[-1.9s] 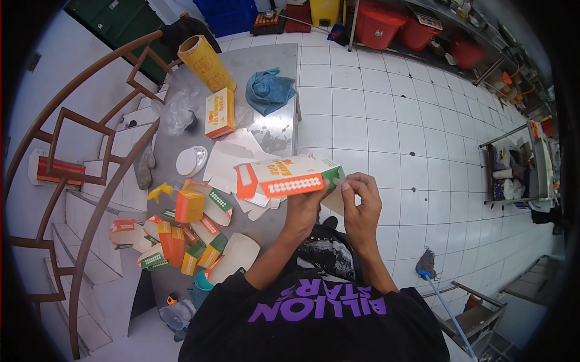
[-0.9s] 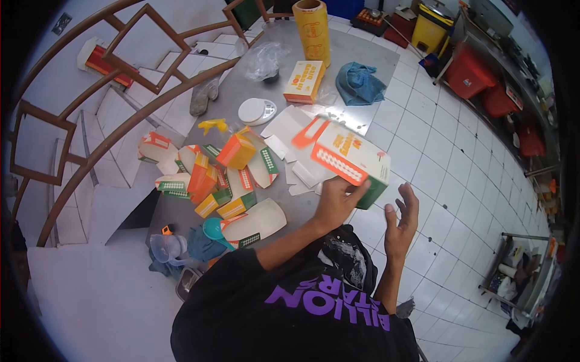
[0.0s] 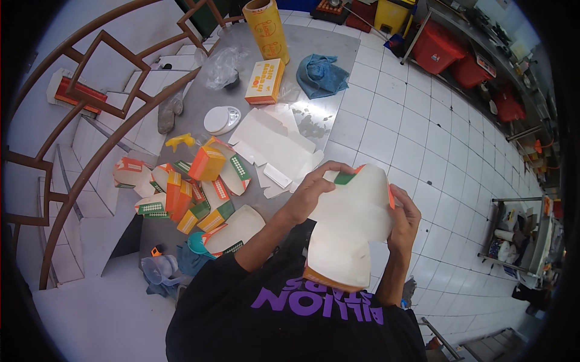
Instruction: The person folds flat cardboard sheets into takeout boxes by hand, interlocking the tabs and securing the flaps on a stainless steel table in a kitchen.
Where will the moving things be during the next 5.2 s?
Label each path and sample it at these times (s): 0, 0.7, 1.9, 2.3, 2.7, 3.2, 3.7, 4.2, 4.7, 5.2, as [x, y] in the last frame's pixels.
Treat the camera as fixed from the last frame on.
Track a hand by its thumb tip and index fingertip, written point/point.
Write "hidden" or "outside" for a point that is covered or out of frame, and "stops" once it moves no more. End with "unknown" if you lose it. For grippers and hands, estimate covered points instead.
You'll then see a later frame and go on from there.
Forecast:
orange, green and white cardboard takeout box: [349, 222] [347, 228] [342, 191] [331, 197] [333, 203] [342, 197] [342, 189] [357, 218] stops
left hand: [334, 188]/[350, 171] [364, 188]/[356, 173] [354, 188]/[353, 179] [355, 199]/[359, 188] [356, 201]/[358, 190] [363, 200]/[365, 187] [356, 193]/[358, 182] [348, 209]/[348, 185] [357, 213]/[360, 191] [350, 202]/[356, 187]
right hand: [391, 205]/[393, 186] [381, 205]/[400, 188] [376, 201]/[374, 200] [367, 202]/[367, 198] [363, 204]/[363, 196] [368, 198]/[372, 190] [361, 195]/[372, 187] [394, 191]/[401, 180] [384, 195]/[381, 187] [374, 196]/[372, 189]

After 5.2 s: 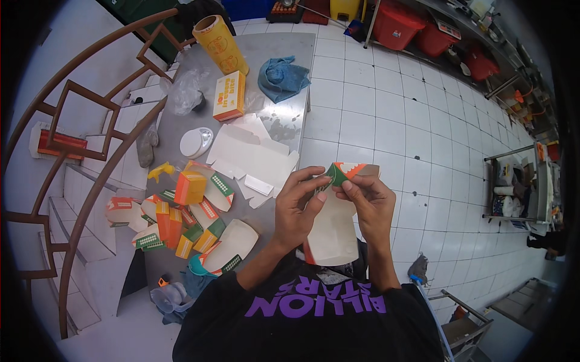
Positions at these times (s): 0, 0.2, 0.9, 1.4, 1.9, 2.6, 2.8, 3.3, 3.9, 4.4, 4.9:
orange, green and white cardboard takeout box: [335, 208] [338, 208] [345, 205] [347, 205] [347, 196] [345, 192] [349, 195] [350, 191] [324, 181] [229, 215] [212, 213]
left hand: [324, 196]/[326, 180] [327, 198]/[331, 181] [333, 197]/[335, 180] [336, 197]/[337, 178] [340, 195]/[346, 177] [335, 186]/[331, 178] [339, 188]/[338, 180] [342, 191]/[340, 182] [320, 191]/[313, 175] [201, 203]/[195, 200] [186, 218]/[169, 221]
right hand: [347, 184]/[345, 178] [348, 186]/[345, 180] [348, 186]/[346, 180] [350, 184]/[349, 179] [350, 188]/[353, 175] [347, 180]/[338, 169] [350, 183]/[342, 172] [353, 185]/[346, 172] [327, 181]/[321, 178] [282, 161]/[286, 150] [283, 152]/[284, 144]

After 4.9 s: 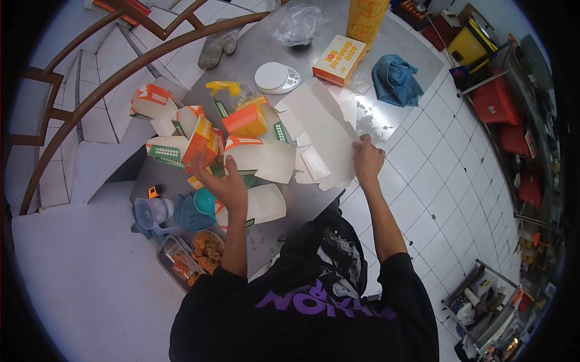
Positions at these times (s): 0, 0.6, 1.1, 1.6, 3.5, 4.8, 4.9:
orange, green and white cardboard takeout box: [321, 131] [323, 111] [400, 204] [404, 239] [390, 237] [405, 224] [406, 223]
left hand: [230, 158]/[208, 152] [288, 150]/[279, 135] [367, 185]/[374, 157] [410, 220]/[422, 195] [413, 201]/[418, 201] [420, 248]/[435, 231] [422, 248]/[435, 233]
right hand: [355, 148]/[361, 141] [376, 148]/[374, 145] [425, 236]/[435, 220] [453, 256]/[465, 245] [443, 253]/[433, 246] [430, 252]/[452, 241] [430, 252]/[450, 243]

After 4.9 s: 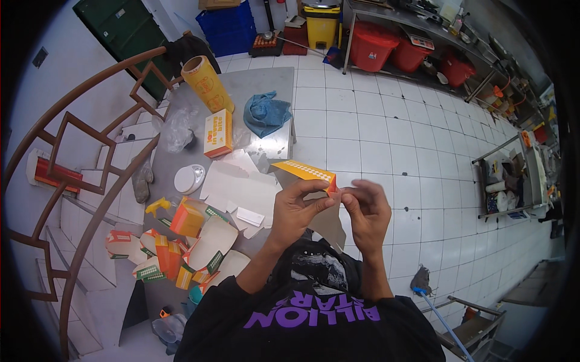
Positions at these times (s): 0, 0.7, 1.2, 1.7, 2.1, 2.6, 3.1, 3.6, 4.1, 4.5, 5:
orange, green and white cardboard takeout box: [315, 199] [302, 193] [332, 217] [330, 202] [336, 198] [343, 195] [329, 199] [323, 196] [342, 214] [326, 199] [304, 209]
left hand: [330, 203]/[328, 183] [343, 209]/[345, 183] [322, 219]/[320, 199] [333, 223]/[328, 196] [324, 223]/[327, 196] [331, 222]/[334, 200] [316, 209]/[305, 179] [291, 194]/[272, 167] [321, 232]/[327, 196] [336, 220]/[336, 200] [329, 212]/[324, 191]
right hand: [340, 199]/[352, 178] [344, 194]/[359, 175] [372, 180]/[384, 168] [367, 194]/[366, 184] [346, 201]/[341, 188] [345, 206]/[342, 191] [353, 201]/[355, 182] [342, 205]/[344, 194] [356, 197]/[357, 188] [351, 193]/[351, 185] [342, 207]/[338, 196]

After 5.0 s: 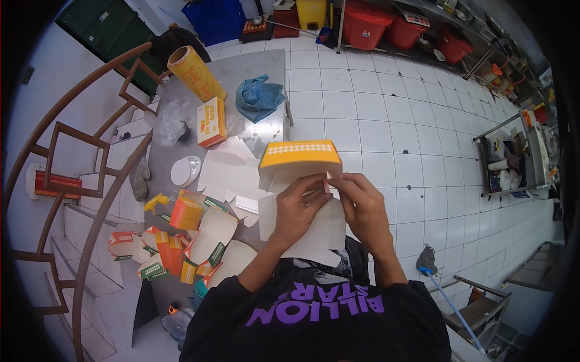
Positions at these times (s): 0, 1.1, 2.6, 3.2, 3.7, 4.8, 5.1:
orange, green and white cardboard takeout box: [302, 195] [302, 203] [290, 177] [302, 185] [280, 184] [320, 176] [320, 200]
left hand: [328, 196]/[322, 174] [329, 199]/[322, 179] [308, 176]/[310, 172] [318, 184]/[320, 177] [316, 192]/[312, 179] [280, 179]/[253, 149] [287, 185]/[287, 152]
right hand: [342, 191]/[337, 179] [333, 193]/[346, 184] [319, 197]/[328, 180] [347, 180]/[347, 174] [334, 187]/[330, 183] [350, 190]/[348, 176] [359, 190]/[371, 158]

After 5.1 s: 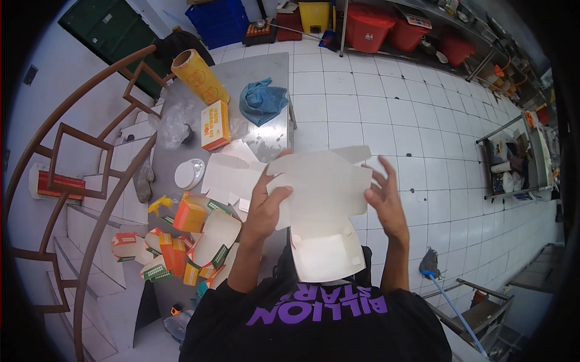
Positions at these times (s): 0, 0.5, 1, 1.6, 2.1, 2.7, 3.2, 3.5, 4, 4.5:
orange, green and white cardboard takeout box: [322, 204] [326, 216] [325, 222] [310, 209] [311, 191] [309, 210] [309, 209] [309, 200] [317, 194] [331, 207]
left hand: [289, 189]/[290, 156] [304, 190]/[309, 174] [328, 194]/[314, 185] [289, 176]/[280, 164] [315, 187]/[304, 169] [321, 199]/[321, 189] [326, 199]/[326, 187] [326, 194]/[322, 180] [332, 201]/[336, 184] [322, 205]/[316, 179]
right hand: [361, 193]/[373, 162] [360, 186]/[356, 177] [335, 200]/[347, 177] [345, 193]/[339, 189] [342, 193]/[339, 189] [339, 195]/[333, 189] [336, 197]/[331, 190] [333, 193]/[333, 184] [337, 189]/[344, 178] [364, 175]/[366, 164]

